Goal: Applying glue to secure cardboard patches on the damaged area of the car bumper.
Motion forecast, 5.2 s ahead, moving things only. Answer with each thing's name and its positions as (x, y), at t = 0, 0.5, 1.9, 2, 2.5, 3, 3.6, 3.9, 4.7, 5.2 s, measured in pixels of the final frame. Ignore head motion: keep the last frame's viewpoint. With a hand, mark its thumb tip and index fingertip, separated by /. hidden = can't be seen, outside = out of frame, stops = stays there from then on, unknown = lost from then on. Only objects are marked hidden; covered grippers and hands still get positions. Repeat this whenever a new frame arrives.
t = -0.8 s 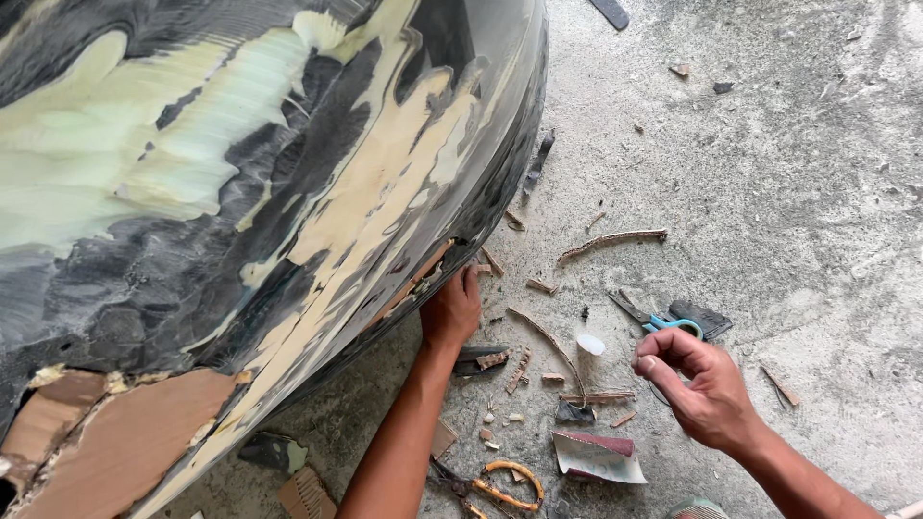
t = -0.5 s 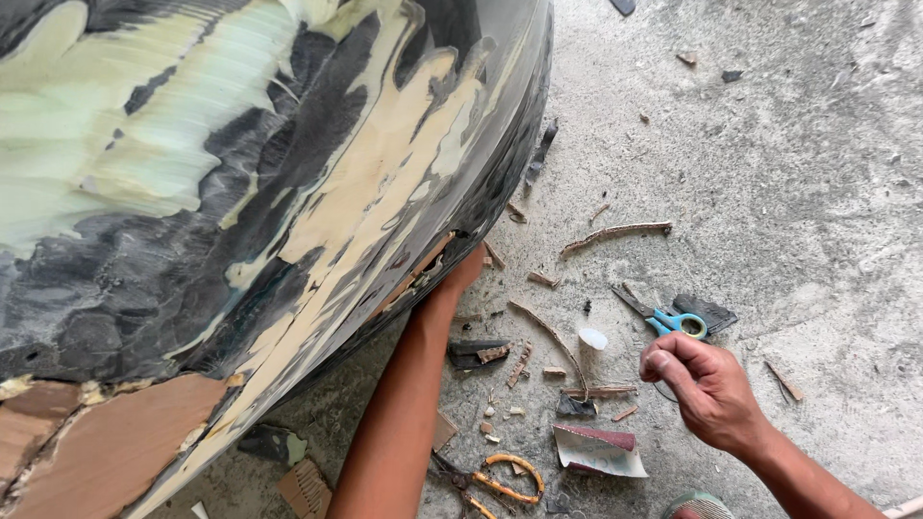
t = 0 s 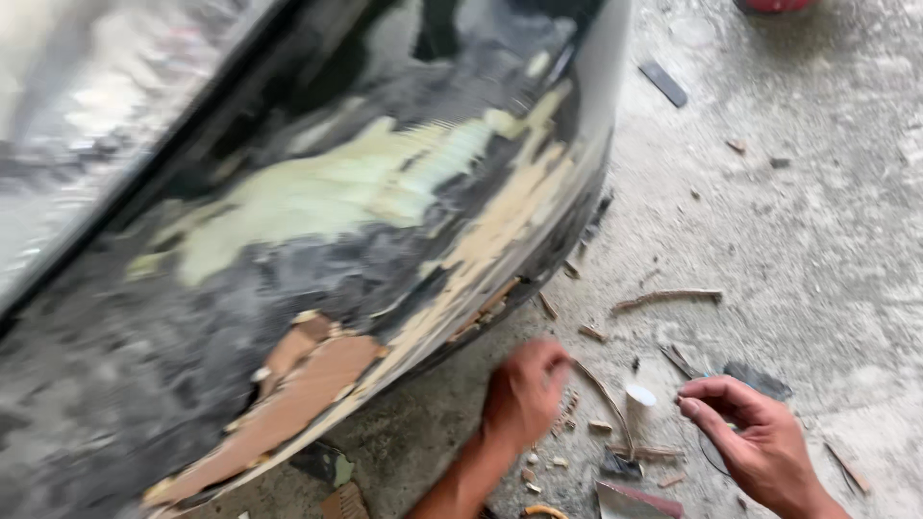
small thin cardboard strip: hidden (439, 388) (422, 309) (420, 309) (411, 322) (431, 319) (434, 320) (431, 314) (418, 312) (427, 298)
left hand: (560, 361)/(560, 363) (428, 400)/(432, 391) (402, 359)/(406, 366) (396, 356)/(400, 363) (374, 361)/(380, 359) (396, 367)/(399, 365) (400, 363)/(403, 364) (398, 359)/(398, 369) (401, 338)/(377, 347) (390, 338)/(394, 354)
right hand: (687, 406)/(681, 399) (556, 386)/(552, 378) (472, 366)/(471, 365) (471, 365)/(467, 363) (467, 362)/(459, 358) (479, 357)/(480, 362) (483, 376)/(482, 376) (479, 369)/(476, 365) (461, 386)/(462, 377) (471, 368)/(471, 363)

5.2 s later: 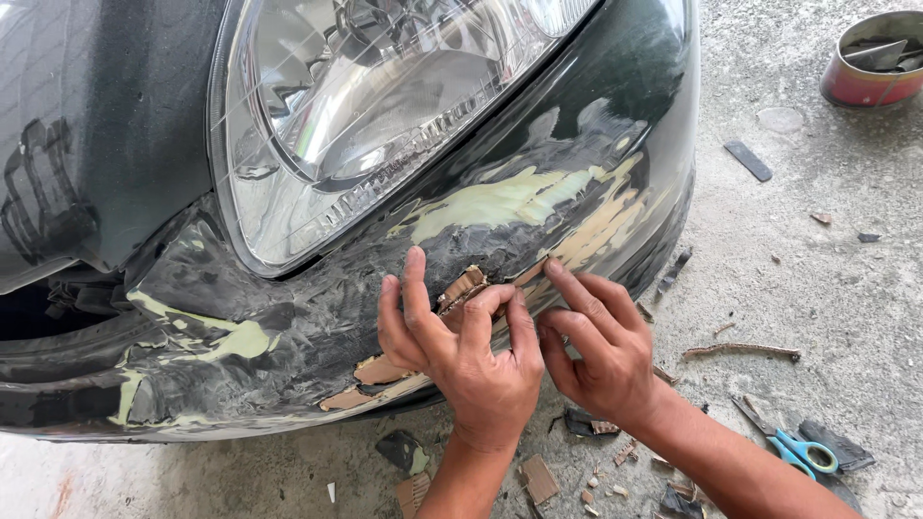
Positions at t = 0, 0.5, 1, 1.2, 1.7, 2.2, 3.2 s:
left hand: (508, 286)/(507, 297) (513, 277)/(505, 302) (517, 264)/(497, 304) (517, 266)/(495, 299) (517, 265)/(492, 298) (514, 265)/(492, 300) (500, 277)/(494, 292)
right hand: (550, 322)/(549, 322) (552, 324)/(550, 322) (557, 301)/(553, 303) (566, 266)/(568, 261) (548, 256)/(556, 255) (551, 255)/(552, 257) (544, 264)/(545, 258)

